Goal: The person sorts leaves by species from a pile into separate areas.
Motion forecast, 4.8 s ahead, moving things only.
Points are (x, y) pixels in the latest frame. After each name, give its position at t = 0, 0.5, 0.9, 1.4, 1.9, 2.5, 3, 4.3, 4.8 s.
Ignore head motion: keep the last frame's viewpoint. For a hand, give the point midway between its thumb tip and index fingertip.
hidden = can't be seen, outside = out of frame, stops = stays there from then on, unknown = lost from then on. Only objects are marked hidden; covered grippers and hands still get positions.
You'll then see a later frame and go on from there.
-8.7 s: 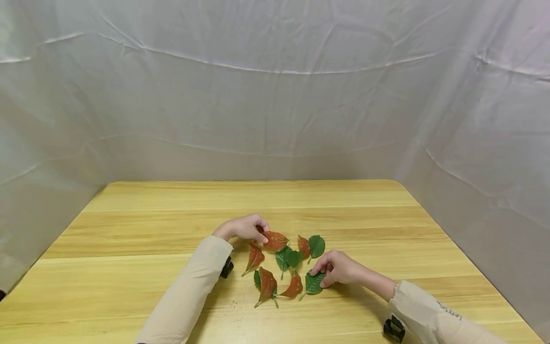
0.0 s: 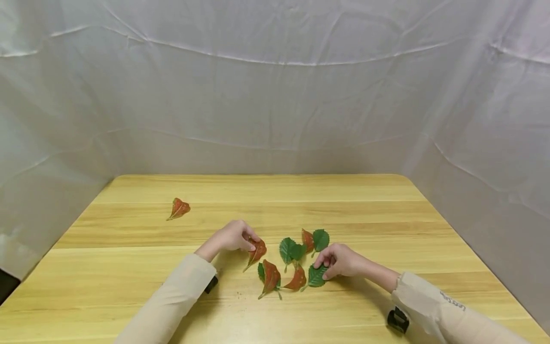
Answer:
green leaf: (321, 240) (321, 240) (321, 240) (321, 240) (318, 240) (320, 238) (321, 241) (322, 224) (317, 215)
right hand: (322, 274) (323, 274) (322, 265) (325, 243) (320, 239) (320, 239) (323, 243) (326, 213) (323, 207)

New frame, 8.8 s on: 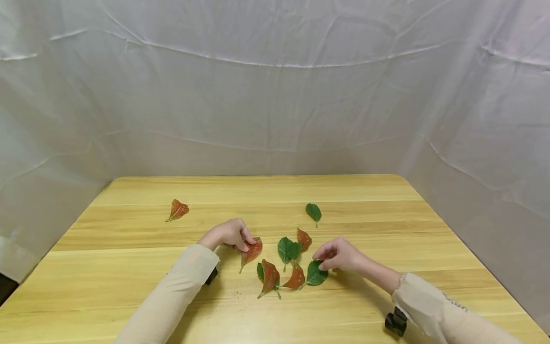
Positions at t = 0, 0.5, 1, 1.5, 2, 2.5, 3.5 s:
left hand: (253, 247) (254, 247) (255, 243) (271, 229) (289, 228) (299, 230) unknown

